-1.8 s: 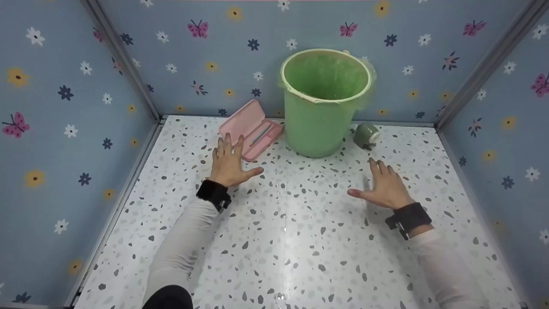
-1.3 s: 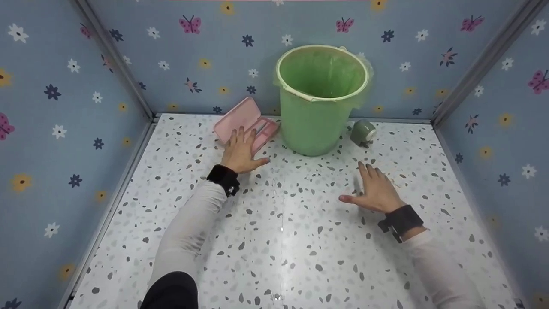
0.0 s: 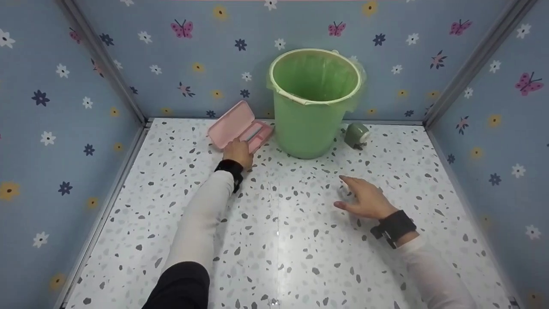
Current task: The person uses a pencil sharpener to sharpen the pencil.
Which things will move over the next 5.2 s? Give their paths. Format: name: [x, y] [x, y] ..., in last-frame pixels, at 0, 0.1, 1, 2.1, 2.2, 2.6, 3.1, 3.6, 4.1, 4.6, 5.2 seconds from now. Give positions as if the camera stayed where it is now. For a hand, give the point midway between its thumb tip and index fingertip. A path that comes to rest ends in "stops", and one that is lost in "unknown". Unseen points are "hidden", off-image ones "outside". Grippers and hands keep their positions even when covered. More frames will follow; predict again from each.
pink pencil case: [240, 130] [241, 130] [230, 137] [263, 167] [267, 170] [280, 181] [289, 191] stops
blue pencil: [251, 136] [252, 137] [241, 146] [272, 178] [274, 181] [285, 193] [291, 203] [292, 203] [292, 200] [293, 194] [290, 192]
left hand: [243, 148] [243, 149] [226, 159] [246, 191] [249, 193] [260, 201] [265, 208] [267, 210] [271, 210] [281, 191] [282, 191]
right hand: [332, 186] [331, 186] [315, 180] [303, 179] [301, 180] [298, 187] [299, 198] [298, 202] [299, 200] [300, 193] [292, 190]

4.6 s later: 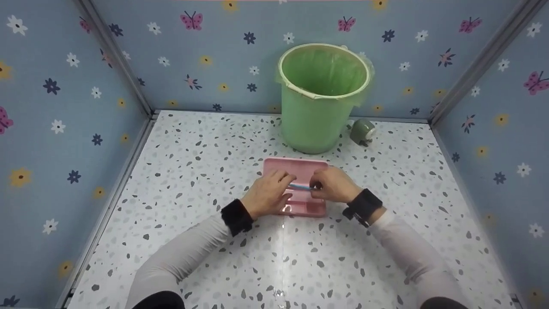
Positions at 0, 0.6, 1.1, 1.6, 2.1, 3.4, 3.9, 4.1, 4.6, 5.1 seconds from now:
blue pencil: [299, 187] [297, 185] [297, 185] [293, 180] [291, 180] [286, 183] stops
left hand: [287, 184] [288, 185] [286, 186] [282, 180] [281, 180] [276, 183] stops
right hand: [306, 187] [299, 183] [296, 184] [304, 170] [335, 145] [352, 120] [352, 122] [352, 122] [353, 123] [354, 131]

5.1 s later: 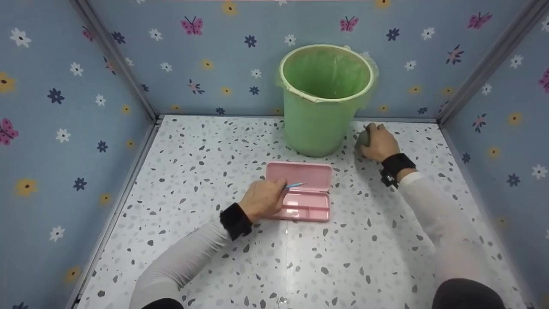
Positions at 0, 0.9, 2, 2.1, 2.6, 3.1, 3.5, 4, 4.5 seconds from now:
blue pencil: [288, 186] [286, 187] [291, 192] [291, 192] [292, 193] [293, 192] [297, 190] [300, 183] [313, 189]
green hand-crank pencil sharpener: [366, 140] [356, 172] [352, 190] stops
left hand: [278, 186] [276, 188] [281, 191] [281, 191] [282, 192] [284, 192] [289, 190] [291, 183] [303, 190]
right hand: [359, 133] [347, 167] [338, 182] [336, 188] [347, 196] [341, 193] [346, 192] [342, 193] [340, 193]

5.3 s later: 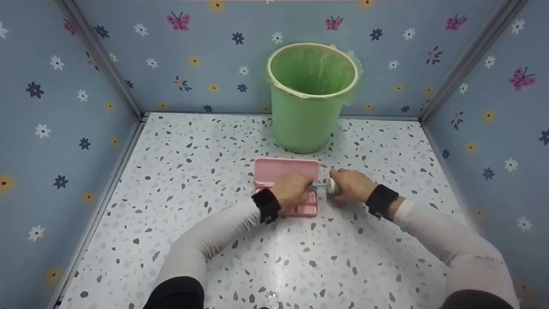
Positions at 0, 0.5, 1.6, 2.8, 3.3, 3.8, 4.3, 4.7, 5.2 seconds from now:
green hand-crank pencil sharpener: [335, 187] [335, 188] [335, 187] [336, 187] [335, 185] [348, 188] stops
left hand: [305, 187] [308, 187] [312, 183] [313, 185] [318, 181] [338, 185] [338, 188] stops
right hand: [327, 188] [326, 189] [326, 188] [328, 189] [326, 184] [346, 196] [350, 194] [348, 202] [354, 196]

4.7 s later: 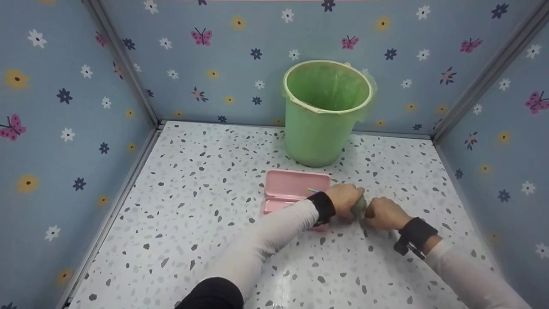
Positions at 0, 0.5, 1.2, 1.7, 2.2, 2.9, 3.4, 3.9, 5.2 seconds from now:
right hand: [359, 218] [365, 212] [364, 193] [360, 195] [359, 199] [361, 204] [362, 208] [360, 216] [365, 220]

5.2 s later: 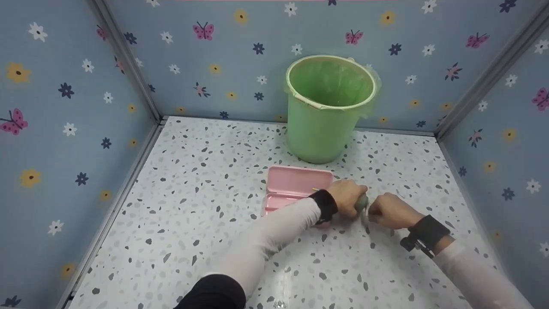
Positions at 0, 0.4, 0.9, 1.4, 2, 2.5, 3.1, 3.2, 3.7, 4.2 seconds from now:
right hand: [368, 217] [368, 216] [369, 209] [368, 202] [369, 193] [367, 189] [365, 188] [365, 188] [363, 189] [362, 196]

